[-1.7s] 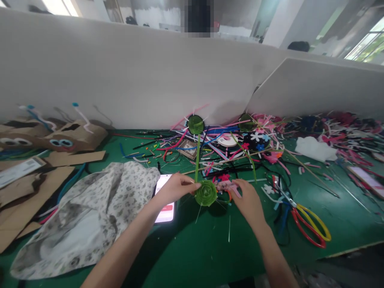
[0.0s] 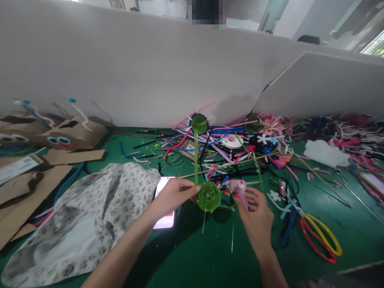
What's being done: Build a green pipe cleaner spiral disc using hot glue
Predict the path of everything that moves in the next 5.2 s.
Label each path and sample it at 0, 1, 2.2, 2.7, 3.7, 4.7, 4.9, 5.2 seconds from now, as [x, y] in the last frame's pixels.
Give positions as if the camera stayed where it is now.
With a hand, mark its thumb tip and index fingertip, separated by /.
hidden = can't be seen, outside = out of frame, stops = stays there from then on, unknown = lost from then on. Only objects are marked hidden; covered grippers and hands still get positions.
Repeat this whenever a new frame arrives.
green pipe cleaner spiral disc: [209, 196] [208, 192] [211, 197] [208, 194] [209, 198] [205, 188] [205, 189] [208, 192]
pink hot glue gun: [239, 190] [237, 188] [244, 195] [252, 199] [241, 191] stops
left hand: [201, 187]/[197, 201] [201, 185]/[196, 198] [201, 188]/[196, 204] [199, 186]/[193, 201] [201, 190]/[200, 200] [196, 181]/[193, 194] [197, 181]/[192, 196] [198, 185]/[195, 199]
right hand: [236, 196]/[246, 189] [236, 194]/[245, 190] [241, 203]/[252, 201] [248, 205]/[259, 203] [221, 175]/[219, 177] [226, 189]/[219, 181] [229, 193]/[221, 182] [233, 189]/[224, 181]

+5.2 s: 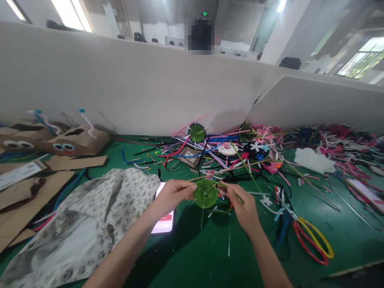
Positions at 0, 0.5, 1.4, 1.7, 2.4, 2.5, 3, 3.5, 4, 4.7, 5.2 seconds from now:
green pipe cleaner spiral disc: [206, 194] [206, 196] [206, 196] [208, 196] [215, 189] [221, 189] [214, 224] [206, 222] [206, 216] [209, 218] [208, 210]
left hand: [196, 186]/[193, 200] [197, 188]/[194, 201] [197, 189]/[195, 202] [199, 190]/[197, 203] [208, 191]/[213, 190] [213, 202]/[217, 190] [205, 212]/[208, 204] [203, 204]/[203, 207] [199, 202]/[200, 206] [207, 207]/[201, 209] [205, 200]/[203, 199]
right hand: [228, 190]/[220, 184] [229, 200]/[221, 192] [230, 207]/[224, 194] [235, 210]/[229, 194] [225, 193]/[226, 188] [230, 190]/[229, 185] [216, 214]/[210, 215] [209, 209]/[203, 205] [206, 203]/[200, 188] [210, 199]/[209, 200] [217, 182]/[213, 187]

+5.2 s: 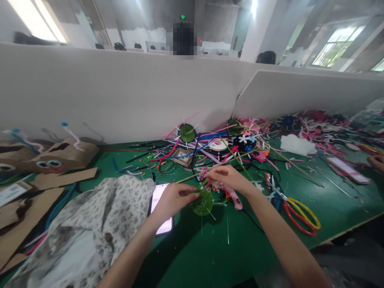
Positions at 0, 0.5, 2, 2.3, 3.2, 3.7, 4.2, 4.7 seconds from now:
green pipe cleaner spiral disc: [202, 202] [202, 199] [207, 212] [207, 212] [207, 213] [207, 213] [206, 215] [212, 229]
left hand: [199, 194]/[198, 194] [198, 193]/[201, 192] [200, 208]/[199, 205] [200, 208]/[199, 205] [200, 209]/[199, 205] [200, 208]/[199, 205] [200, 210]/[199, 207] [205, 220]/[204, 217]
right hand: [207, 174]/[205, 180] [207, 186]/[206, 188] [231, 199]/[234, 192] [230, 200]/[233, 192] [229, 200]/[233, 195] [229, 201]/[233, 196] [228, 201]/[234, 195] [230, 198]/[230, 195]

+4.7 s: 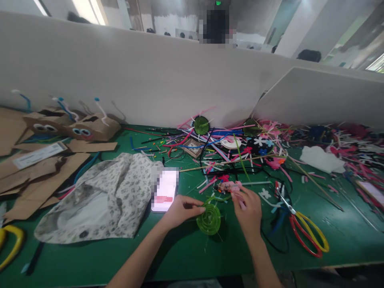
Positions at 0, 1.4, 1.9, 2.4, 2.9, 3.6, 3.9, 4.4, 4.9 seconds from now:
green pipe cleaner spiral disc: [209, 219] [210, 206] [211, 207] [211, 208] [212, 209] [214, 210] stops
left hand: [204, 210]/[204, 207] [204, 201]/[203, 195] [204, 205]/[204, 197] [203, 210]/[205, 200] [203, 208]/[205, 202] [203, 205]/[206, 200] [204, 206]/[208, 202] [202, 207]/[209, 203] [209, 204]/[211, 200]
right hand: [232, 196]/[233, 193] [219, 206]/[217, 204] [213, 205]/[216, 202] [213, 204]/[219, 195] [216, 206]/[218, 195] [219, 208]/[218, 195] [220, 209]/[218, 195] [220, 209]/[218, 195] [220, 207]/[222, 192]

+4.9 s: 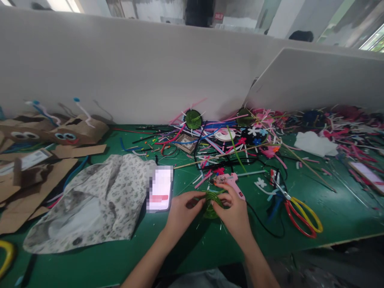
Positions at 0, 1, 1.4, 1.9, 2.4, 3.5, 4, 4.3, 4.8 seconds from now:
right hand: [214, 201]/[216, 186] [214, 204]/[211, 195] [214, 204]/[211, 196] [213, 203]/[211, 197] [213, 204]/[211, 197] [214, 204]/[210, 199] [213, 204]/[212, 197] [213, 204]/[210, 198] [213, 203]/[209, 198]

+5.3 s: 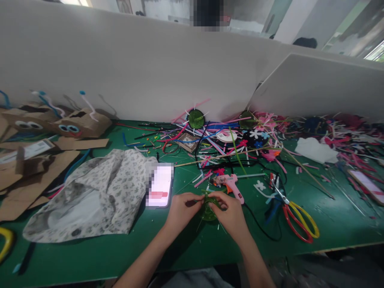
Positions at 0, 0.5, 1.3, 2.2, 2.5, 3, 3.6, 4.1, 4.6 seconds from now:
green pipe cleaner spiral disc: [209, 208] [209, 208] [209, 208] [204, 202] [199, 198] [203, 192] [205, 189] [207, 197] [211, 206]
left hand: [202, 202]/[205, 199] [202, 201]/[204, 198] [201, 201]/[204, 198] [202, 200]/[203, 194] [197, 197]/[198, 192] [195, 195]/[201, 193] [200, 196]/[208, 194] [203, 206]/[213, 201] [206, 217]/[217, 212]
right hand: [212, 204]/[208, 198] [211, 204]/[209, 198] [210, 204]/[207, 198] [212, 196]/[216, 183] [238, 201]/[237, 196] [258, 222]/[257, 221] [224, 197]/[219, 186] [222, 206]/[220, 193] [219, 220]/[224, 205]

